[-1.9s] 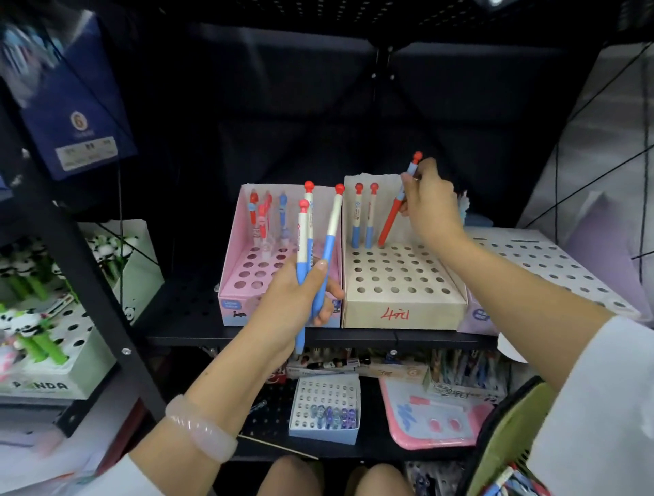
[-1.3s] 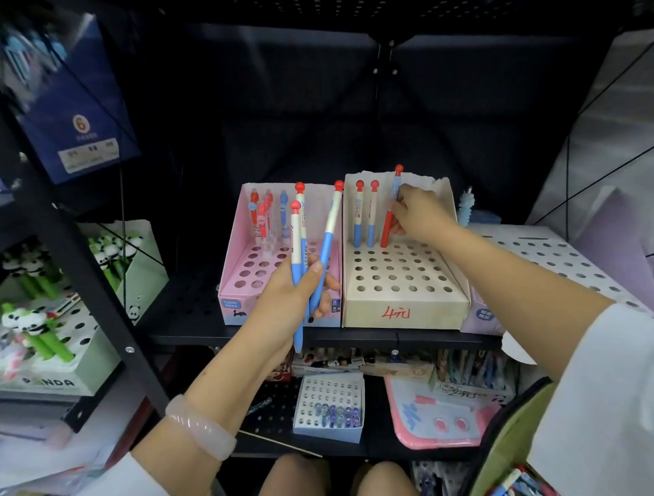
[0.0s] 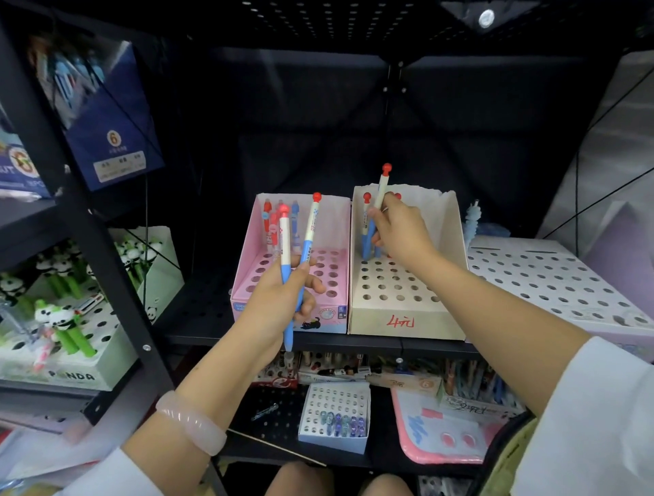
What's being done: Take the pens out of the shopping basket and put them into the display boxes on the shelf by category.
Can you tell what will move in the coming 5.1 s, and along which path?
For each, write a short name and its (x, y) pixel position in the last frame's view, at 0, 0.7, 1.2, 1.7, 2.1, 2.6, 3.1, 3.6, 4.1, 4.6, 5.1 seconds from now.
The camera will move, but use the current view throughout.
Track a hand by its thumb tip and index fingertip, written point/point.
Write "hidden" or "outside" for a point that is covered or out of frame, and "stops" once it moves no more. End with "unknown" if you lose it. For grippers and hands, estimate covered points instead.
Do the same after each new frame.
blue and white pen with red ball top: (308, 245) (317, 233) (404, 207) (382, 230) stops
blue and white pen with red ball top: (286, 272) (291, 267) (298, 258) (297, 248) (347, 239) (383, 220) (366, 237) stops
left hand: (305, 260)/(316, 260) (312, 255)/(322, 254) (318, 245)/(320, 254) (293, 248)/(310, 243) (344, 245)/(356, 245) (340, 253)/(340, 229) (345, 260)/(353, 235) (500, 439)/(517, 432) outside outside/(553, 495) outside/(547, 490)
right hand: (371, 203)/(374, 213) (364, 217)/(371, 226) (404, 195)/(403, 210) (374, 237)/(381, 248) (348, 223)/(345, 239) (379, 215)/(383, 218) (371, 244)/(372, 238) (511, 393)/(503, 404) outside outside outside

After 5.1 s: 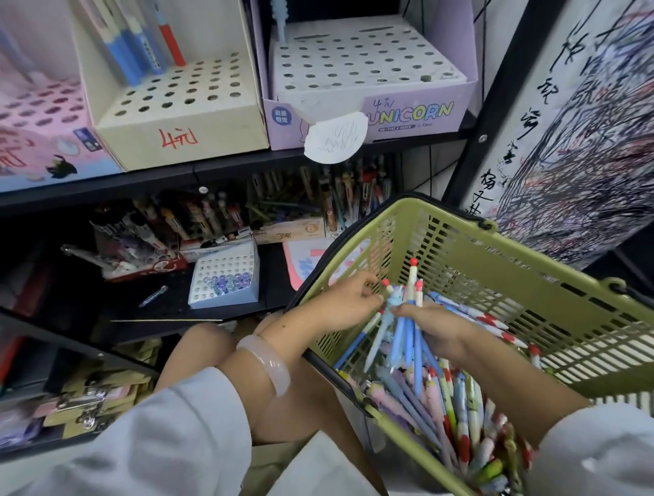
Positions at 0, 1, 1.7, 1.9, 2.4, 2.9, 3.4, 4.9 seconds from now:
blue and white pen with red ball top: hidden (207, 187) outside outside outside outside stops
blue and white pen with red ball top: hidden hidden outside outside outside outside outside (85, 21)
blue and white pen with red ball top: (410, 312) (212, 107) outside outside outside outside outside outside
light blue unicorn pen: (384, 327) (177, 137) outside outside outside outside outside outside
left hand: (387, 293)/(383, 274) (210, 133)/(240, 130) outside/(10, 54) outside outside outside/(16, 62) outside/(4, 63) (5, 61)/(7, 80)
right hand: (386, 308)/(394, 313) (184, 66)/(186, 122) outside outside outside outside outside outside

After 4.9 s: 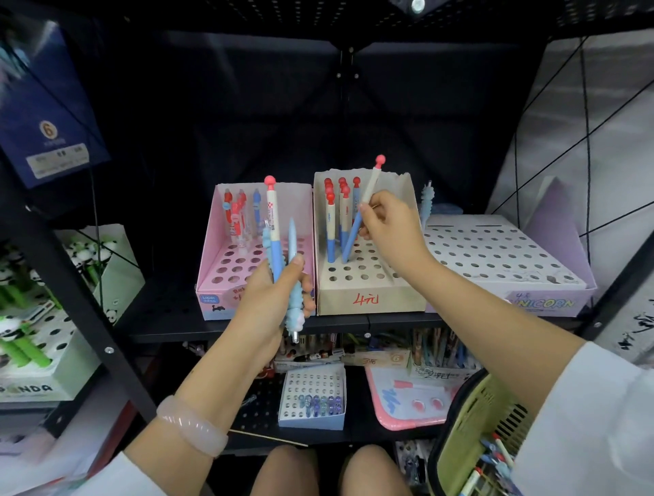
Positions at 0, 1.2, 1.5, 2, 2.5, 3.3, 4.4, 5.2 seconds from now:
blue and white pen with red ball top: (363, 209) (351, 219) stops
blue and white pen with red ball top: (275, 238) (366, 223) (395, 216) (388, 211) (410, 212) (403, 216) (391, 189) (332, 235)
light blue unicorn pen: (294, 281) (454, 196) (474, 188) (435, 209) stops
light blue unicorn pen: (268, 245) (370, 272) (393, 254) (386, 240) (406, 241) (465, 193) (448, 210) (448, 210)
left hand: (301, 255)/(299, 266) (384, 241)/(392, 253) (401, 231)/(406, 236) (390, 224)/(402, 224) (408, 227)/(417, 223) (389, 226)/(403, 234) (356, 232)/(357, 213) (296, 266)/(294, 236)
right hand: (361, 200)/(360, 211) (446, 199)/(450, 192) (477, 178)/(478, 180) (433, 207)/(437, 209) (425, 193)/(419, 209) (475, 170)/(480, 173) (387, 177)/(386, 182) (330, 245)/(334, 248)

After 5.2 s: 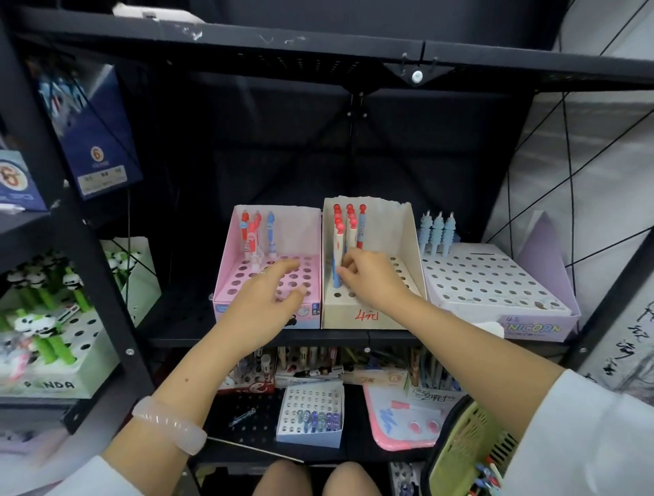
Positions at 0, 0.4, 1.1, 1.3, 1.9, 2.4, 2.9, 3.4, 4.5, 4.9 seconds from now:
purple unicorn pen: hidden hidden hidden hidden hidden hidden hidden hidden (525, 401) (506, 386)
light blue unicorn pen: hidden hidden hidden hidden hidden hidden hidden outside (511, 412) (496, 402)
light blue unicorn pen: hidden hidden hidden hidden hidden hidden hidden hidden (529, 420) (512, 404)
pink unicorn pen: hidden hidden hidden hidden hidden hidden hidden outside (542, 495) (537, 477)
pink unicorn pen: hidden hidden hidden hidden hidden hidden hidden outside (525, 469) (517, 457)
left hand: (305, 282)/(304, 255) (436, 358)/(432, 322) outside outside outside outside outside/(517, 493) outside/(533, 470) (553, 457)/(553, 436) (541, 436)/(539, 416)
right hand: (335, 265)/(339, 267) (451, 347)/(441, 336) outside outside outside outside outside (532, 495)/(531, 459) (557, 445)/(538, 432) (554, 433)/(550, 428)

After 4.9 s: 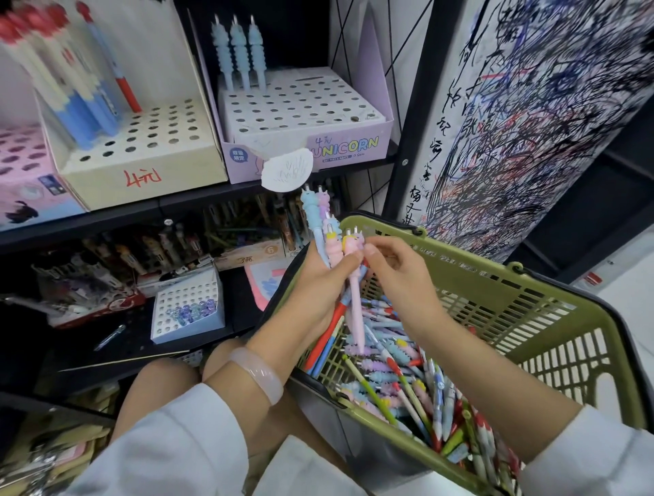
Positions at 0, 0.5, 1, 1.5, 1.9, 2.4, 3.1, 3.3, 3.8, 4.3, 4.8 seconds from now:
red and light blue pen with red ball top: (335, 317) (373, 267) (275, 212) outside (133, 47) (125, 50) stops
purple unicorn pen: (351, 312) (328, 317) (248, 295) (27, 237) outside outside (18, 24) (164, 7) (275, 13) (265, 44) (244, 21)
purple unicorn pen: (325, 215) (323, 214) (177, 159) outside outside outside outside outside outside outside outside
light blue unicorn pen: (317, 233) (310, 235) (201, 187) outside outside outside outside outside (103, 14) (109, 30) (117, 16)
light blue unicorn pen: (332, 230) (328, 235) (233, 185) outside outside outside outside (44, 111) (146, 46) (148, 51) (167, 43)
pink unicorn pen: (355, 286) (341, 298) (265, 265) (81, 205) (35, 188) (35, 190) (45, 162) (95, 158) (188, 124) (186, 127) (194, 118)
pink unicorn pen: (338, 276) (326, 284) (244, 254) (49, 199) outside (0, 181) (14, 155) (68, 155) (170, 118) (168, 122) (175, 116)
left hand: (357, 250)/(356, 233) (352, 266)/(354, 251) (276, 226)/(258, 187) (77, 162)/(49, 129) (28, 144)/(1, 113) (22, 143)/(2, 111) (22, 116)/(10, 98) (78, 108)/(65, 79) (181, 78)/(173, 60) (182, 84)/(180, 69) (198, 80)/(200, 68)
right hand: (365, 244)/(360, 240) (395, 206)/(386, 206) (265, 153)/(261, 159) outside (131, 32)/(139, 45) (61, 38)/(70, 69) outside/(73, 0) outside outside (271, 28)/(273, 33) outside/(154, 36)

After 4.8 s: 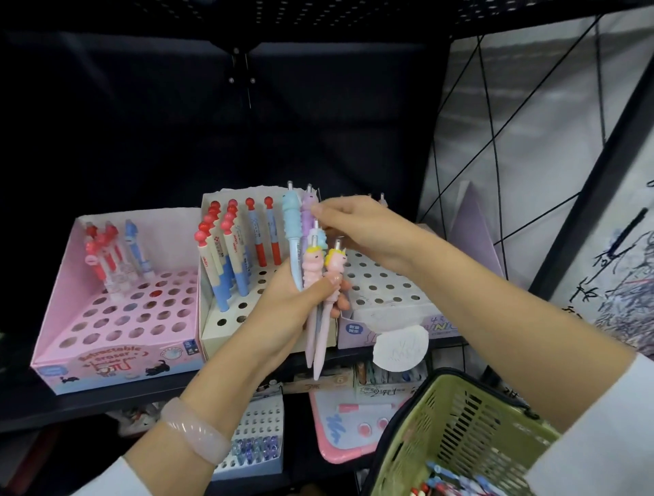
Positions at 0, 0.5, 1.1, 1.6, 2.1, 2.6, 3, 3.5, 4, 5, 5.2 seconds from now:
purple unicorn pen: (309, 220) (415, 192) (395, 218) stops
light blue unicorn pen: (293, 237) (289, 229) (290, 237) (298, 236) (370, 193) (340, 228) stops
light blue unicorn pen: (318, 243) (306, 234) (306, 239) (314, 243) (285, 244) (279, 249) (284, 249) (355, 192) (369, 212) (361, 223) (361, 223)
pink unicorn pen: (328, 305) (320, 296) (320, 300) (327, 302) (303, 308) (294, 313) (302, 318) (306, 324) (306, 314) (343, 302) (373, 264)
pink unicorn pen: (312, 302) (305, 292) (305, 296) (310, 298) (285, 305) (278, 308) (286, 310) (291, 318) (285, 315) (321, 306) (338, 296)
left hand: (338, 273)/(341, 262) (331, 263)/(334, 251) (328, 268)/(332, 259) (336, 269)/(337, 256) (308, 272)/(312, 257) (301, 278)/(304, 263) (309, 279)/(298, 250) (316, 282)/(327, 275) (310, 275)/(317, 268) (346, 264)/(347, 255) (359, 251)/(362, 257)
right hand: (307, 207)/(303, 229) (424, 160)/(421, 174) (396, 205)/(401, 209) (298, 202)/(298, 220) (379, 163)/(380, 165) (340, 225)/(347, 231) (287, 236)/(281, 259) (375, 152)/(363, 163) (374, 180)/(384, 188) (344, 242)/(337, 255) (385, 217)/(377, 229)

